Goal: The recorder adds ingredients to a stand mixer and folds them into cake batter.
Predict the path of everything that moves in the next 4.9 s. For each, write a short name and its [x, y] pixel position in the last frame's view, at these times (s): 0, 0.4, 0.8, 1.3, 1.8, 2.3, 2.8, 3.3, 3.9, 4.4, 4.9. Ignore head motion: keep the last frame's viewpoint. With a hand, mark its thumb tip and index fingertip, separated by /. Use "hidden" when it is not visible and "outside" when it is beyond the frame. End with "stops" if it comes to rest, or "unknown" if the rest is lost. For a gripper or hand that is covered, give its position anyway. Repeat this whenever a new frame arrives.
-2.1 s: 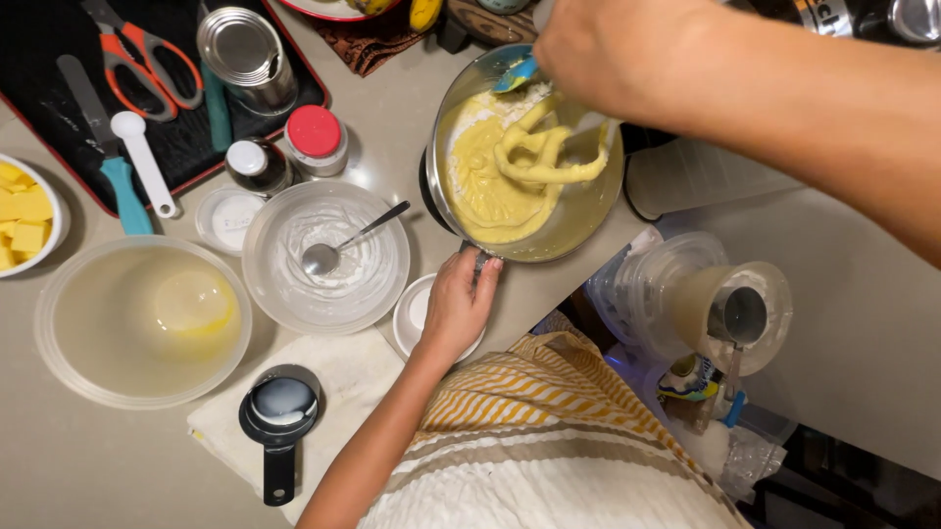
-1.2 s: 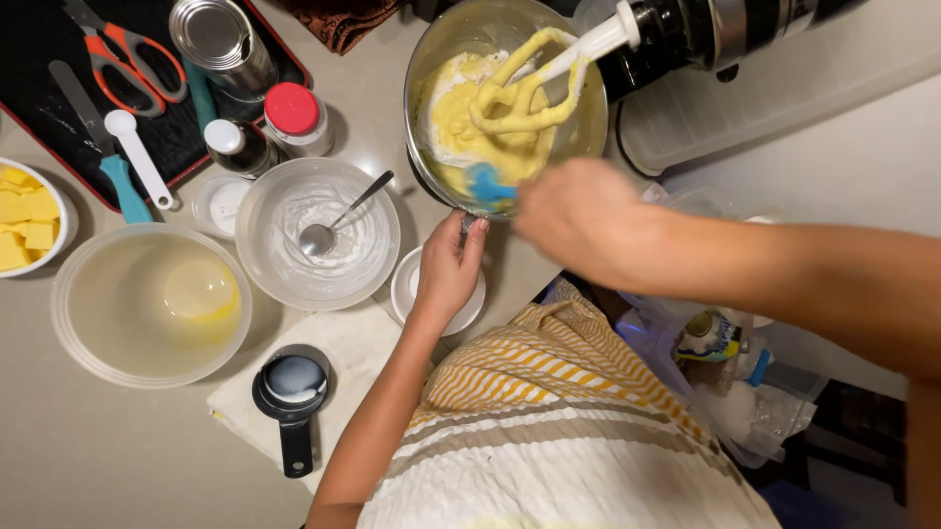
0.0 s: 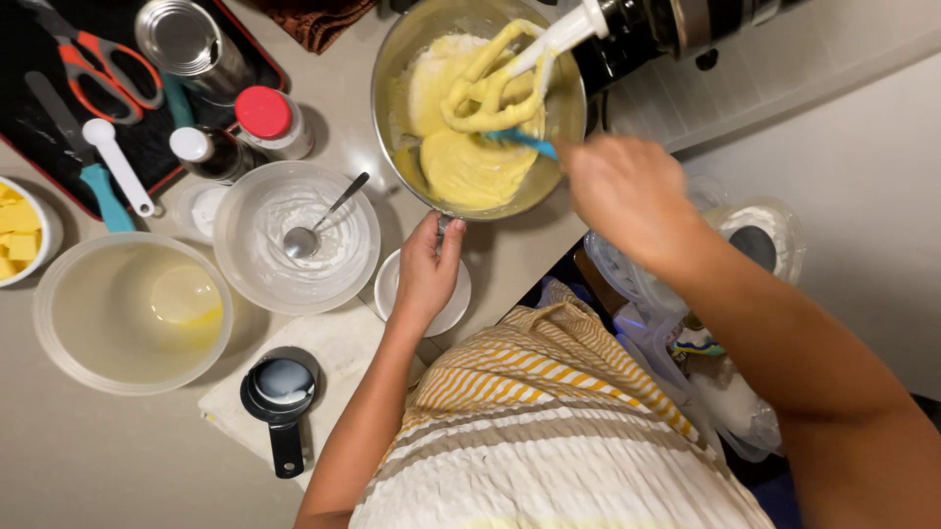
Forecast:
blue silicone spatula: [529, 141] [520, 133] [487, 133] [485, 195] [503, 192] [522, 152] [538, 143] [522, 176] [535, 169] [536, 67] [577, 86]
right hand: [575, 171]/[557, 152] [566, 168]/[556, 155] [533, 165]/[514, 143] [542, 203]/[519, 184] [577, 190]/[542, 185] [583, 172]/[559, 144] [640, 160]/[591, 136] [588, 162]/[569, 148] [653, 179]/[591, 157] [648, 67]/[602, 52] [734, 93]/[659, 76]

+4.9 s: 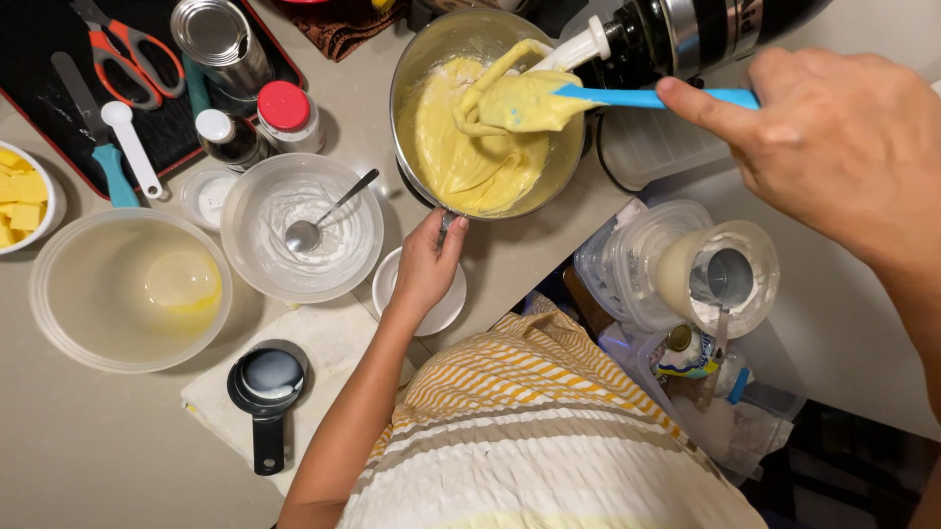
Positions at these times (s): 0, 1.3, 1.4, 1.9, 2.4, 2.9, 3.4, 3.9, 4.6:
blue silicone spatula: [595, 97] [541, 77] [547, 86] [604, 115] [609, 64] [598, 95] [669, 91] [561, 89] [586, 52]
right hand: [739, 110]/[671, 92] [642, 125]/[613, 93] [651, 123]/[619, 89] [724, 164]/[693, 125] [749, 125]/[714, 78] [752, 137]/[673, 96] [829, 121]/[780, 98] [698, 117]/[646, 95] [693, 128]/[672, 79]

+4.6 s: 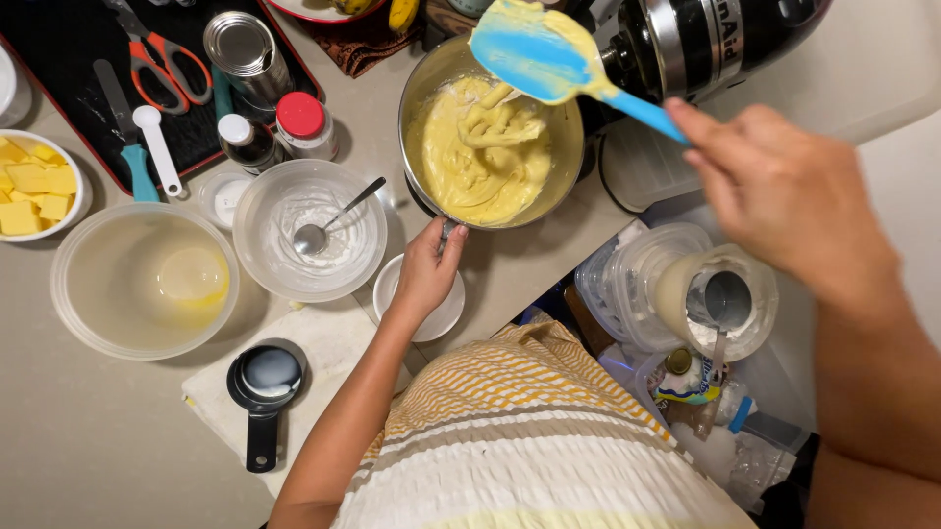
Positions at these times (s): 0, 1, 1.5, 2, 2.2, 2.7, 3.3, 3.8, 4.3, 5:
blue silicone spatula: [595, 85] [685, 108] [575, 108] [628, 129] [554, 95] [613, 136] [586, 88] [637, 122] [594, 124] [546, 129]
right hand: [695, 159]/[676, 114] [790, 180]/[778, 132] [652, 180]/[637, 133] [727, 187]/[720, 157] [663, 146]/[614, 105] [716, 180]/[658, 142] [675, 130]/[627, 92] [768, 179]/[705, 135] [670, 202]/[650, 161] [579, 212]/[571, 195]

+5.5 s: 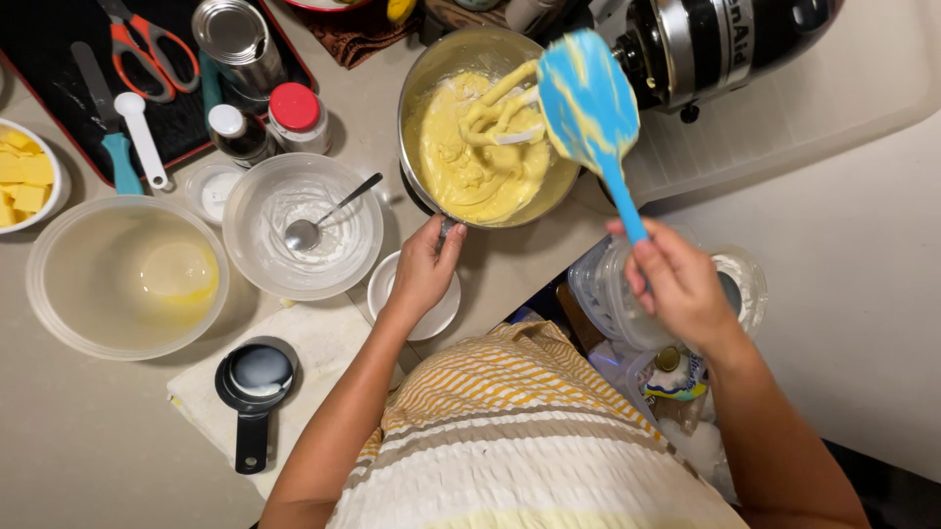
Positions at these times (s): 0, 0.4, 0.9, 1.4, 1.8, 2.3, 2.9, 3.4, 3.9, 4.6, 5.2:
blue silicone spatula: [606, 154] [546, 88] [603, 145] [647, 116] [548, 83] [583, 151] [553, 142] [612, 211] [531, 140] [576, 140] [520, 143]
right hand: [634, 245]/[610, 229] [599, 160]/[580, 152] [643, 214]/[637, 194] [688, 194]/[646, 196] [588, 152]/[593, 133] [628, 201]/[632, 179] [606, 206]/[606, 174] [652, 278]/[656, 240] [548, 204]/[525, 190] [611, 223]/[617, 173] [575, 212]/[575, 189]

